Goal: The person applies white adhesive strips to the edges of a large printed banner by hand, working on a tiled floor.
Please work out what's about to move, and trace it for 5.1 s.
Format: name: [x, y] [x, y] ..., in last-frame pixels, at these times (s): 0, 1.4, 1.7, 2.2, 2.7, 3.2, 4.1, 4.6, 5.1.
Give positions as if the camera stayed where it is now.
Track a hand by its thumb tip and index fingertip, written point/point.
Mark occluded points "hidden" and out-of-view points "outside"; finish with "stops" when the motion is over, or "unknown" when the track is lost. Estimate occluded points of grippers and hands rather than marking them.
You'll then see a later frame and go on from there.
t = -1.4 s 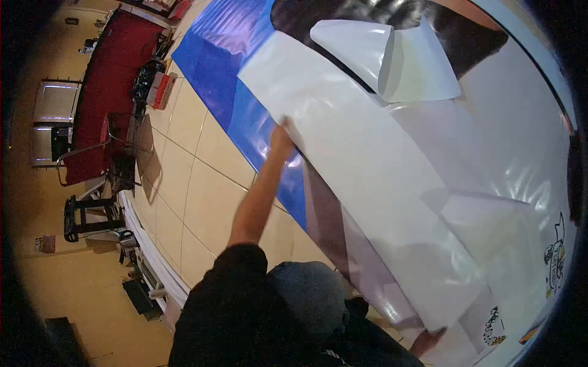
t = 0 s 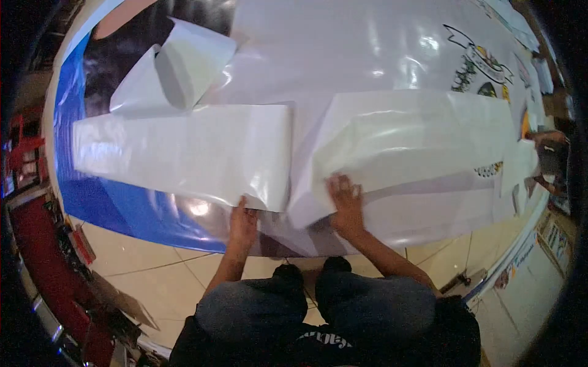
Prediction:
long white vinyl strip: [193, 151] [142, 150] [134, 155] [137, 154] stops
long white vinyl strip: [413, 138] [321, 131] [308, 143] [288, 154] [288, 147] [271, 166] [265, 154] [259, 162] [252, 165]
left hand: [244, 200]/[252, 199] [219, 182]/[204, 171] [187, 190]/[176, 195] [184, 196]/[181, 199] [217, 202]/[221, 201] [220, 209]/[217, 207] [203, 180]/[204, 181] [200, 188]/[203, 192] [193, 195]/[193, 199]
right hand: [329, 204]/[330, 178] [362, 189]/[354, 169] [354, 207]/[345, 191] [348, 214]/[345, 194] [294, 122]/[298, 98] [262, 134]/[263, 100] [276, 184]/[288, 173] [294, 198]/[290, 198] [261, 215]/[279, 194]

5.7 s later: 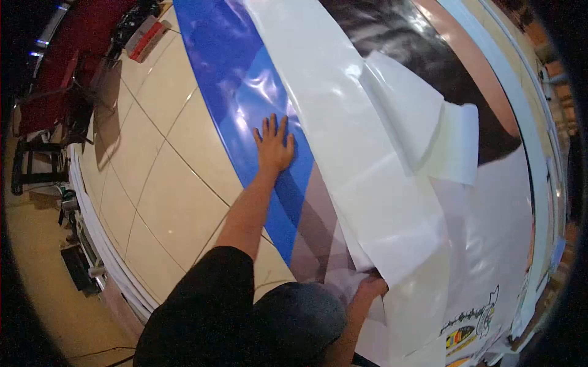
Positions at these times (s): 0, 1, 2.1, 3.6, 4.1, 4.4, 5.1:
long white vinyl strip: [322, 101] [299, 36] [303, 22] [305, 24] [312, 44] [297, 18] [297, 18]
long white vinyl strip: [409, 248] [396, 283] stops
shorter curled white vinyl strip: [423, 124] [423, 124] [423, 124] [427, 110] [463, 329] [402, 168] [349, 127]
left hand: [290, 135]/[283, 117] [284, 132]/[278, 114] [289, 133]/[283, 115] [319, 82]/[316, 79] [325, 93]/[313, 91] [312, 87]/[338, 98] [320, 94]/[315, 96]
right hand: [389, 269]/[387, 261] [345, 129]/[350, 127] [400, 178]/[410, 180] [441, 116]/[445, 119] [484, 262]/[478, 256] [423, 138]/[419, 136] [386, 67]/[396, 64]

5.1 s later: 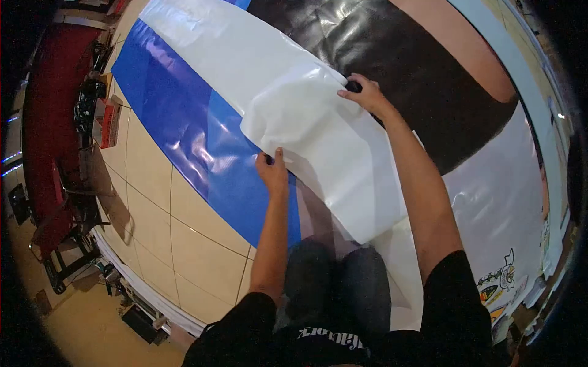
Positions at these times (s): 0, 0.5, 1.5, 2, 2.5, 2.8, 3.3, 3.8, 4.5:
shorter curled white vinyl strip: [326, 151] [333, 152] [357, 173] [365, 162] [379, 185] [387, 185] stops
left hand: [281, 148]/[278, 150] [295, 148]/[277, 142] [349, 219]/[348, 218] [373, 236]/[371, 237] [359, 233]/[352, 229] [294, 242]/[299, 229] [343, 244]/[342, 231] [405, 265]/[404, 254] [387, 260]/[397, 241]
right hand: [341, 92]/[354, 75] [352, 87]/[365, 79] [431, 215]/[432, 203] [435, 191]/[449, 183] [442, 212]/[461, 211] [418, 287]/[407, 302] [428, 315]/[418, 321] [433, 318]/[428, 323] [445, 278]/[453, 282]

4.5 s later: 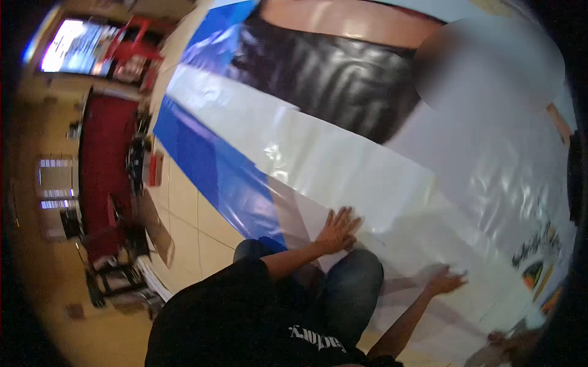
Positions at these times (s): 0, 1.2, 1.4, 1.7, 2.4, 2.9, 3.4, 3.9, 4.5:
shorter curled white vinyl strip: [349, 174] [344, 180] [348, 170] [331, 158] stops
left hand: [356, 239]/[359, 217] [357, 239]/[362, 239] [353, 247]/[356, 249] [223, 242]/[232, 238] [126, 220]/[134, 220] [74, 245]/[77, 249] [78, 133]/[81, 135] [98, 46]/[101, 46] [129, 36]/[133, 34]
right hand: [453, 262]/[467, 267] [436, 195]/[434, 181] [440, 198]/[447, 183] [382, 248]/[400, 240] [189, 152]/[197, 148] [91, 123]/[96, 122] [118, 79]/[123, 79] [120, 91]/[122, 94] [125, 74]/[129, 78]

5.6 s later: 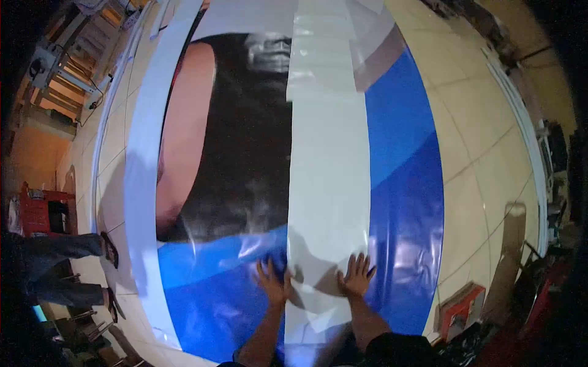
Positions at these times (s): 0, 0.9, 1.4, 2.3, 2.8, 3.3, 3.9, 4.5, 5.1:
long white vinyl strip: [329, 202] [329, 202] [331, 192] [309, 209] stops
shorter curled white vinyl strip: [322, 55] [322, 69] [335, 62] [335, 62] [335, 62] [335, 62] [335, 62] [335, 62] hidden
large printed banner: [266, 110] [266, 110] [266, 110] [266, 110] [266, 110] [266, 110] [266, 110] [250, 251] [234, 327]
left hand: [288, 274]/[269, 261] [302, 190]/[288, 173] [303, 192]/[288, 174] [305, 194]/[290, 173] [316, 244]/[304, 225] [329, 306]/[321, 294] [332, 306]/[325, 294] [328, 334]/[329, 320] outside
right hand: [341, 275]/[354, 260] [340, 85]/[362, 88] [364, 92]/[368, 99] [426, 289]/[438, 293] [425, 296]/[437, 303] [424, 294]/[430, 294] [407, 352]/[413, 350] outside outside

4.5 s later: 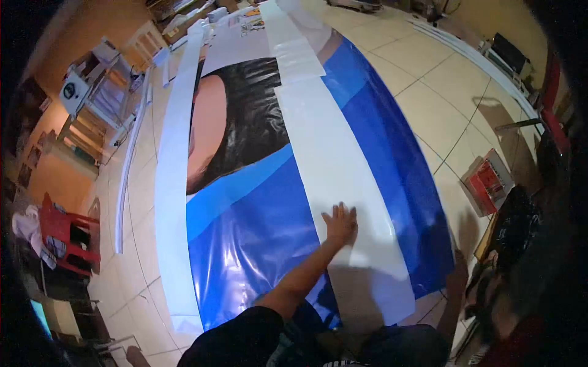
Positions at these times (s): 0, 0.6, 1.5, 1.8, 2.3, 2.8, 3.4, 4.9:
long white vinyl strip: [345, 183] [345, 183] [331, 257] [329, 258] [328, 245] [382, 314] [376, 322] [381, 316]
large printed banner: [262, 119] [251, 143] [283, 182] [273, 187] [254, 170] [261, 176] [297, 208] [267, 185]
left hand: [360, 229]/[353, 209] [363, 317]/[354, 303] [247, 321]/[237, 311] [256, 330]/[242, 320] [263, 327]/[258, 322] [363, 312]/[355, 314] [352, 319]/[350, 325] [341, 309]/[341, 307]
right hand: [456, 264]/[458, 250] [386, 315]/[388, 300] [422, 307]/[429, 293] [410, 309]/[409, 308] [413, 304]/[410, 301] [416, 304]/[416, 299] [411, 303]/[407, 302] [411, 308]/[411, 305]

